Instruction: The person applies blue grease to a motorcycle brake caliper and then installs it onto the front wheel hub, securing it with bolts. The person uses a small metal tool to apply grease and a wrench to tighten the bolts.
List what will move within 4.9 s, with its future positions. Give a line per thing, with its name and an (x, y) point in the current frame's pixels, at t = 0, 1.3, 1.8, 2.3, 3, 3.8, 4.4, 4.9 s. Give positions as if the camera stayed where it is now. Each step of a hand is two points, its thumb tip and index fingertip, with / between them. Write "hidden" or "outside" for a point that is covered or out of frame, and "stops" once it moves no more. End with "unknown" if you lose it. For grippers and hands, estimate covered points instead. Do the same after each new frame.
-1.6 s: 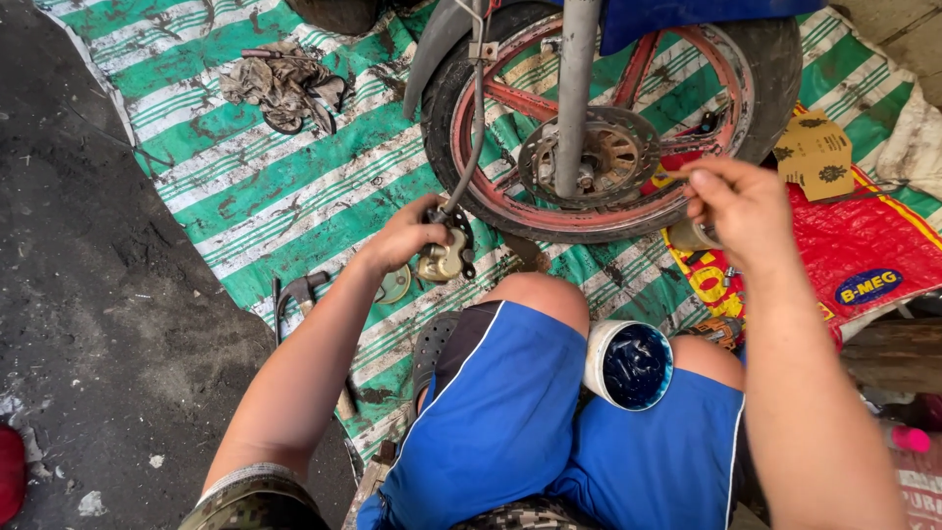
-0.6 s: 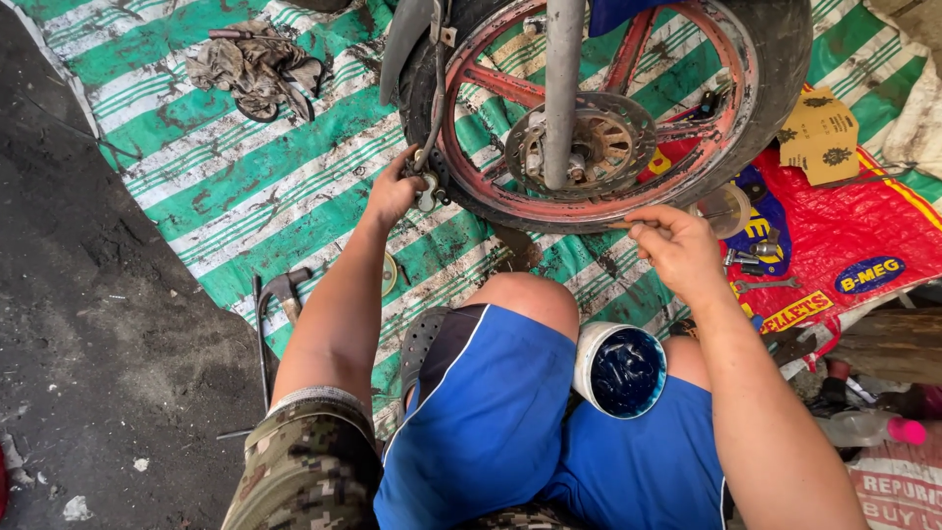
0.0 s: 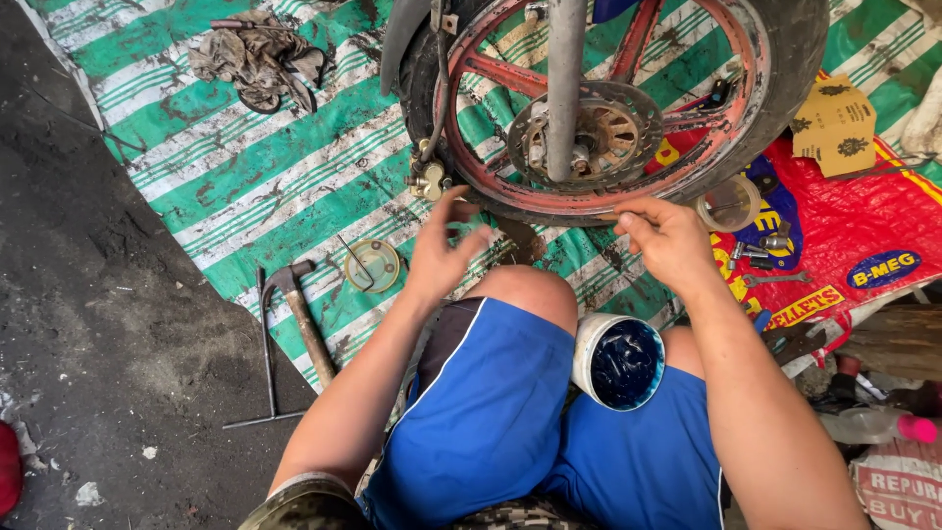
white tub of blue grease: (620, 361) (286, 204) (349, 331) stops
thin metal pin tool: (606, 216) (756, 273) (754, 286) (752, 297) (632, 251) (592, 228) (596, 225) (583, 228)
left hand: (492, 241)/(464, 192) (332, 256)/(214, 162) (369, 352)/(310, 309) (387, 350)/(324, 313) (336, 224)/(370, 216) (387, 155)/(386, 149) (458, 197)/(453, 175) (437, 195)/(433, 171)
right hand: (624, 221)/(615, 214) (781, 278)/(779, 264) unknown

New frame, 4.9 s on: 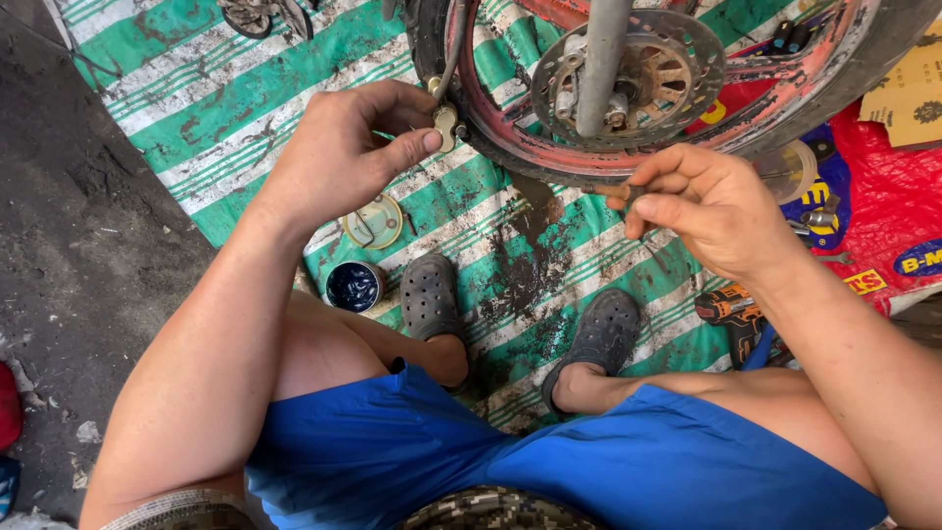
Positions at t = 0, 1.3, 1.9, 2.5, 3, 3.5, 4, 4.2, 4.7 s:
brass brake caliper: (445, 124) (445, 124) (445, 124) (445, 124) (445, 124) (445, 124) (448, 113) (442, 113) (533, 141)
thin metal pin tool: (612, 190) (611, 214) (605, 226) (628, 221) (620, 221) (620, 222) (627, 227) (624, 229) (635, 229)
left hand: (437, 140)/(433, 109) (369, 134)/(326, 100) (356, 180)/(343, 175) (390, 221)/(378, 204) (382, 230)/(385, 223) (392, 201)/(378, 190) (472, 107)/(420, 74) (459, 129)/(429, 94) (551, 162)/(526, 108)
right hand: (640, 206)/(631, 184) (628, 233)/(624, 215) (619, 236)/(614, 226) (646, 228)/(639, 219) (638, 229)/(631, 222) (640, 231)/(632, 223) (649, 237)/(640, 228) (645, 241)/(638, 232) (657, 242)/(648, 231)

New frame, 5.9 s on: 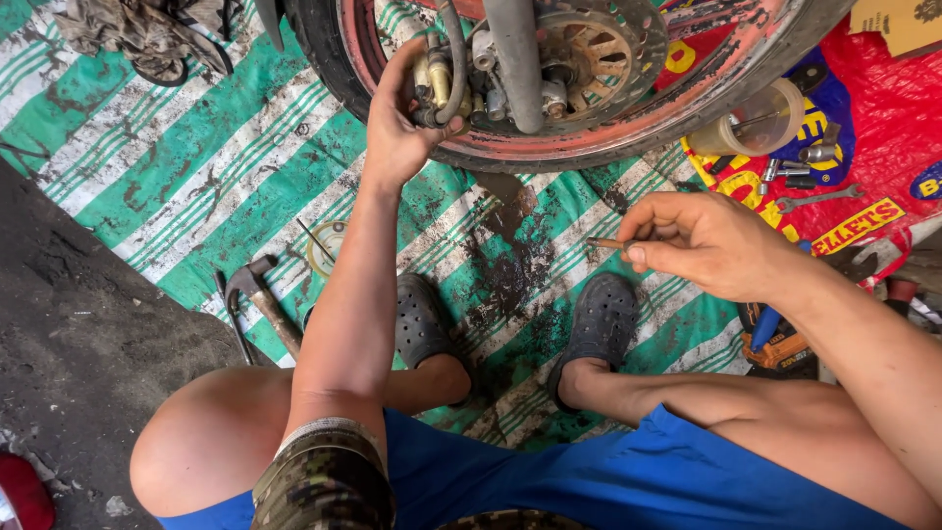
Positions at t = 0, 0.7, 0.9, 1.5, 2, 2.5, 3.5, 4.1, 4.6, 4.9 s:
brass brake caliper: (440, 85) (461, 79) (478, 76) (491, 76) (498, 71) (471, 81) (446, 230) (478, 221) (462, 225) (414, 194)
thin metal pin tool: (606, 243) (599, 230) (601, 221) (602, 213) (597, 212) (608, 216) (512, 250) hidden hidden hidden
left hand: (463, 121)/(426, 38) (474, 114)/(426, 28) (478, 113)/(438, 31) (469, 108)/(436, 28) (483, 108)/(449, 25) (462, 120)/(430, 36) (392, 214)/(479, 219) (411, 207)/(497, 195) (404, 204)/(482, 198) (411, 184)/(399, 167)
right hand: (630, 256)/(619, 247) (618, 236)/(612, 231) (619, 226)/(612, 223) (621, 220)/(610, 217) (615, 219)/(606, 216) (627, 218)/(607, 213) (520, 273)/(516, 238) (497, 349)/(530, 234) (499, 332)/(515, 245) (567, 330)/(557, 275)

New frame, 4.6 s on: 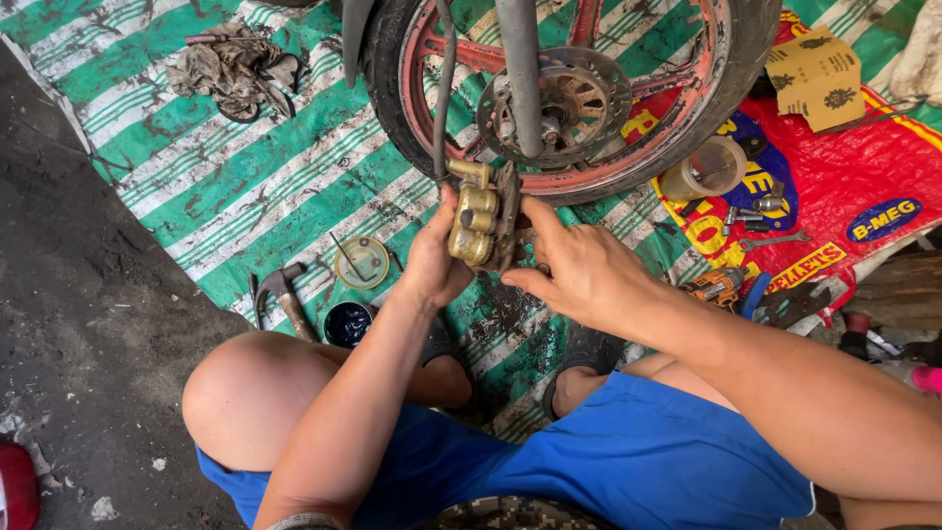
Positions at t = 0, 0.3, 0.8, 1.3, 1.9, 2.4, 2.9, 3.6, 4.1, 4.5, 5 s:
brass brake caliper: (483, 215) (442, 204) (452, 136) (465, 129) (479, 118) (482, 113) (494, 107) stops
left hand: (444, 187)/(500, 194) (443, 187)/(433, 180) (464, 160)/(439, 116) (474, 160)/(453, 108) (479, 146)/(472, 88) (488, 132)/(478, 90) (501, 135)/(488, 80) (502, 140)/(484, 84) (505, 139)/(486, 82) (512, 132)/(488, 82) (507, 139)/(486, 84)
right hand: (515, 270)/(528, 207) (566, 268)/(559, 233) (625, 271)/(627, 261) (619, 276)/(622, 267) (612, 272)/(614, 266) (601, 269)/(608, 273) (616, 260)/(620, 268) (625, 259)/(623, 266) stops

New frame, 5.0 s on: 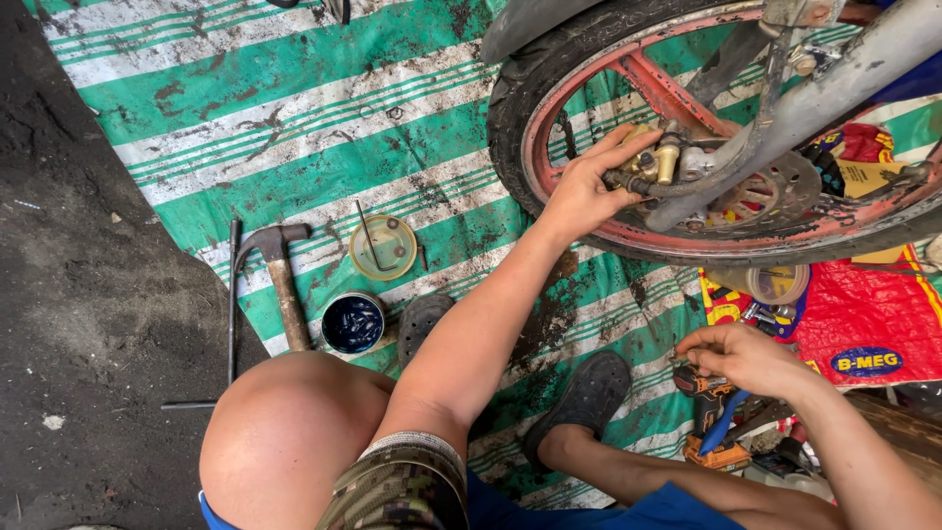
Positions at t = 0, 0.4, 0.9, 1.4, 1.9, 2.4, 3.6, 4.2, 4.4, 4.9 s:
brass brake caliper: (655, 160) (655, 159) (656, 160) (659, 158) (660, 152) (666, 156) (631, 164) (660, 162) (656, 162) (652, 165)
thin metal pin tool: (677, 356) (678, 363) (683, 360) (676, 346) hidden hidden hidden hidden hidden (738, 333)
small metal washer: (391, 224) (391, 224) (391, 224) (391, 224) (391, 224) (391, 224) hidden hidden hidden (768, 325)
left hand: (640, 197)/(658, 130) (635, 196)/(659, 128) (635, 195)/(661, 129) (647, 191)/(661, 128) (656, 190)/(664, 123) (660, 198)/(662, 126) (630, 198)/(639, 127) (638, 200)/(681, 124) (655, 197)/(679, 124) (655, 189)/(662, 114)
right hand: (695, 356)/(677, 355) (696, 362)/(678, 359) (697, 359)/(681, 358) (682, 351)/(670, 346) (574, 361)/(583, 376) (402, 244)/(401, 235) (384, 253)/(392, 248) (679, 342)/(673, 336) (742, 311)/(739, 303) (769, 328)/(768, 324)

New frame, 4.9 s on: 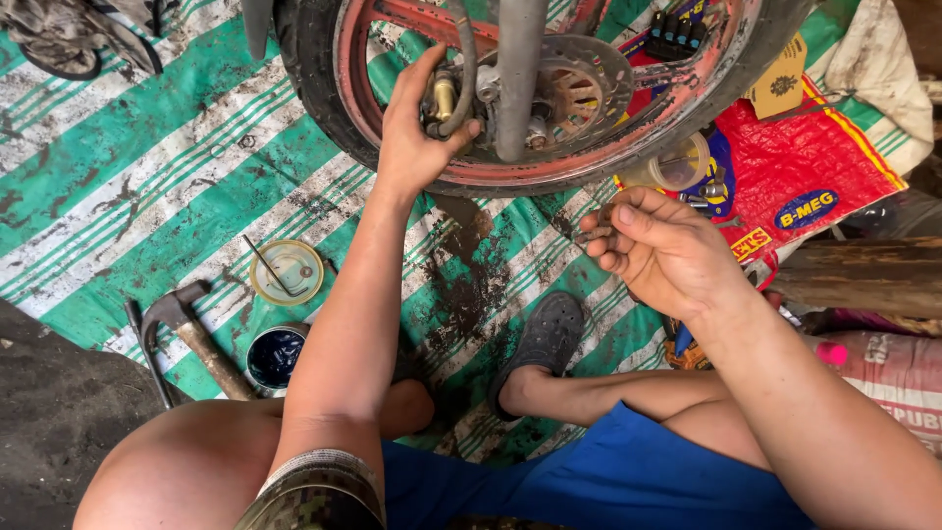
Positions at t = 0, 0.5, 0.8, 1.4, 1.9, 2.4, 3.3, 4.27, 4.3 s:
brass brake caliper: (445, 100) (445, 100) (448, 102) (445, 107) (436, 121) (441, 126) stops
thin metal pin tool: (592, 234) (594, 242) (586, 241) (581, 236) (606, 252) (604, 246) (590, 280) stops
small metal washer: (606, 215) (600, 226) (588, 224) (589, 219) (616, 234) (618, 229) (603, 272) hidden hidden
left hand: (476, 123)/(442, 45) (474, 126)/(429, 47) (480, 124)/(443, 51) (475, 131)/(434, 45) (463, 141)/(405, 56) (439, 183)/(387, 121) (595, 276)/(610, 245) (402, 77)/(404, 67) (407, 76)/(411, 70)
right hand: (617, 218)/(613, 214) (611, 228)/(609, 223) (598, 225)/(597, 221) (599, 225)/(596, 207) (625, 240)/(623, 223) (631, 236)/(627, 219) (602, 272)/(607, 247) (608, 282)/(591, 274) (609, 283)/(590, 274)

